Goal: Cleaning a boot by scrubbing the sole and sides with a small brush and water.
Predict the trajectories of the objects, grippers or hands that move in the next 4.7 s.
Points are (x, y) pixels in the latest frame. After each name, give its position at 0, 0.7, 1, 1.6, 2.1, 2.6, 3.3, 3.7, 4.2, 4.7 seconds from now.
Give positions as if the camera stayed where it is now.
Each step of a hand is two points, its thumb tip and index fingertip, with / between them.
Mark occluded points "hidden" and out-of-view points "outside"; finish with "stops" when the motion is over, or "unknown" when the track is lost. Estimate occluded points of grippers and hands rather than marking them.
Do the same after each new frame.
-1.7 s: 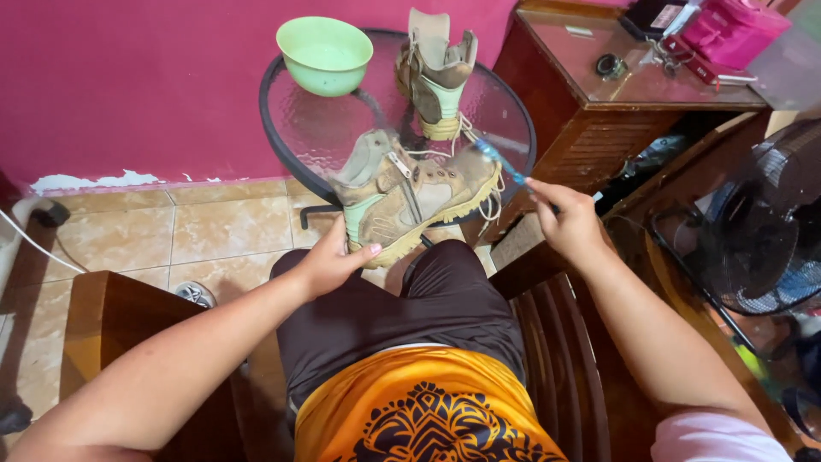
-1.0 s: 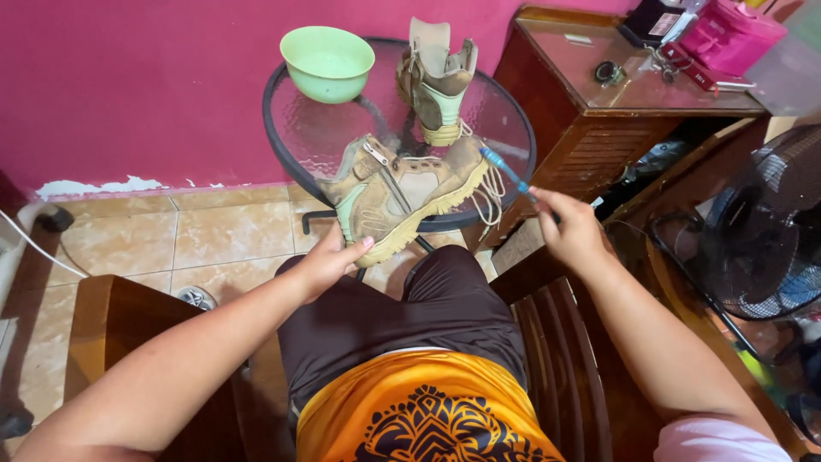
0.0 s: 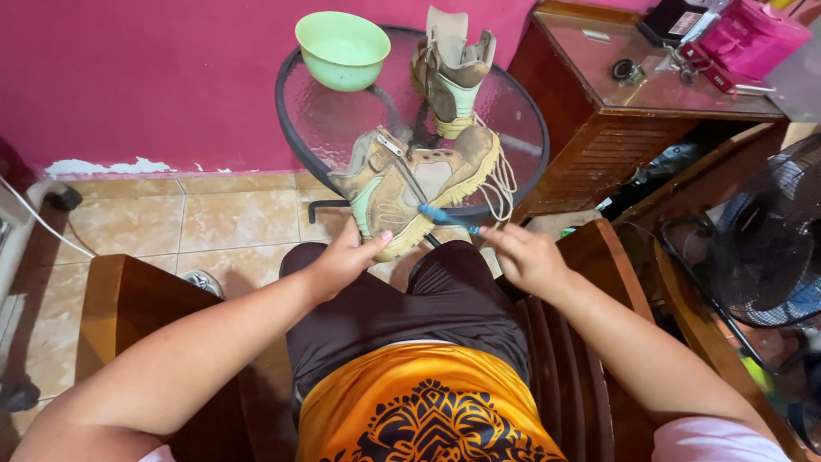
tan boot with side zipper: (413, 187) (421, 194) (425, 198) (430, 198) (423, 198) (409, 189) stops
blue toothbrush: (453, 222) (460, 196) (469, 190) (466, 193) (463, 202) (471, 196) (458, 211) (445, 228) (467, 213) (473, 201)
left hand: (397, 228)/(381, 205) (403, 243)/(382, 209) (408, 250)/(381, 208) (412, 253)/(383, 214) (407, 245)/(381, 211) (397, 231)/(380, 215) (402, 229)/(388, 213) (405, 229)/(389, 212) (394, 231)/(380, 208) (393, 230)/(381, 207)
right hand: (499, 246)/(485, 234) (495, 244)/(483, 223) (501, 234)/(488, 213) (495, 231)/(484, 209) (497, 237)/(484, 218) (497, 228)/(487, 210) (501, 237)/(486, 219) (488, 246)/(477, 230) (507, 234)/(494, 218) (506, 225)/(496, 210)

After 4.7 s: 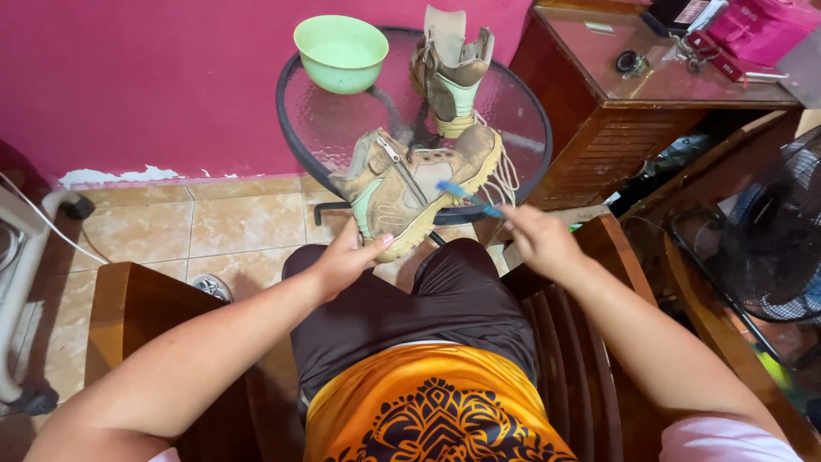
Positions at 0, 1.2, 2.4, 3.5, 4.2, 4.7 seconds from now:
blue toothbrush: (473, 200) (487, 192) (508, 172) (471, 199) (480, 195) (498, 179)
right hand: (507, 224)/(497, 209) (512, 229)/(506, 212) (532, 205)/(524, 189) (500, 235)/(494, 219) (515, 225)/(506, 207) (521, 210)/(515, 194)

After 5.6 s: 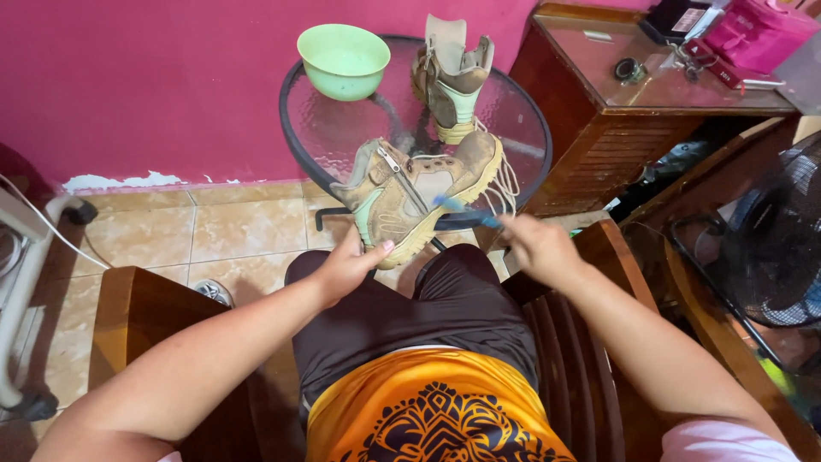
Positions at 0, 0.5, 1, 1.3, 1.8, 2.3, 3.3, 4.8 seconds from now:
blue toothbrush: (471, 214) (488, 198) (489, 194) (462, 219) (449, 226) (432, 246) (463, 217) (486, 180)
left hand: (392, 240)/(382, 214) (395, 236)/(384, 212) (396, 237)/(384, 213) (395, 237)/(383, 213) (396, 239)/(376, 216) (401, 244)/(386, 221) (399, 243)/(384, 216) (409, 248)/(387, 211)
right hand: (509, 236)/(498, 221) (515, 224)/(509, 208) (513, 225)/(506, 207) (488, 250)/(482, 232) (479, 257)/(471, 240) (470, 266)/(460, 252) (489, 243)/(481, 227) (527, 227)/(509, 203)

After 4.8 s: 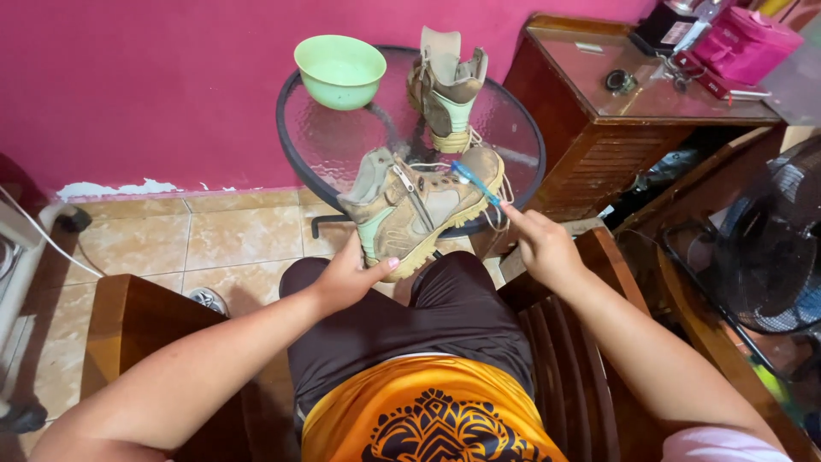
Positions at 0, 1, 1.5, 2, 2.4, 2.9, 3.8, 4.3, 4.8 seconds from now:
blue toothbrush: (480, 186) (453, 225) (424, 252) (452, 225) (454, 218) (435, 234) (432, 243) (427, 218) (435, 232)
right hand: (521, 232)/(503, 209) (494, 260)/(474, 239) (482, 274)/(455, 260) (490, 251)/(474, 230) (499, 247)/(481, 228) (486, 261)/(464, 245) (469, 262)/(463, 247) (462, 244)/(458, 231) (474, 245)/(467, 234)

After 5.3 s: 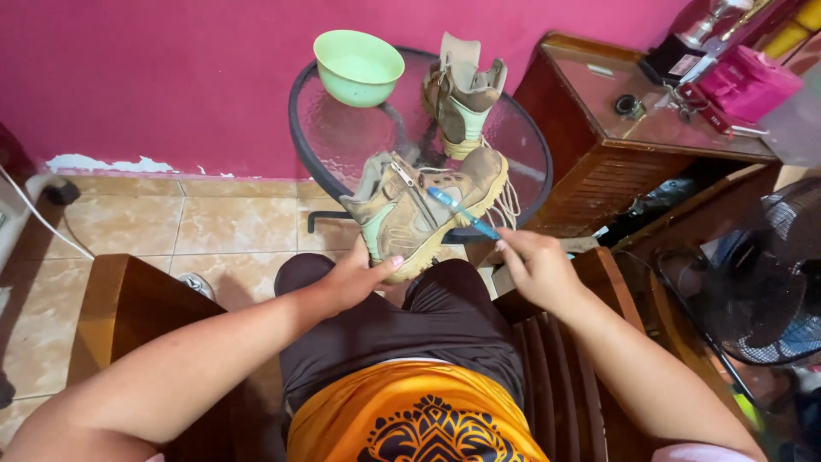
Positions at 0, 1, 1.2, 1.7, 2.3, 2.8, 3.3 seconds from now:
blue toothbrush: (467, 216) (494, 205) (470, 222) (480, 218) (485, 209) (484, 208) (489, 204)
right hand: (499, 247)/(491, 234) (516, 237)/(511, 223) (499, 251)/(495, 237) (507, 243)/(503, 231) (509, 239)/(504, 224) (506, 239)/(502, 225) (514, 235)/(508, 216)

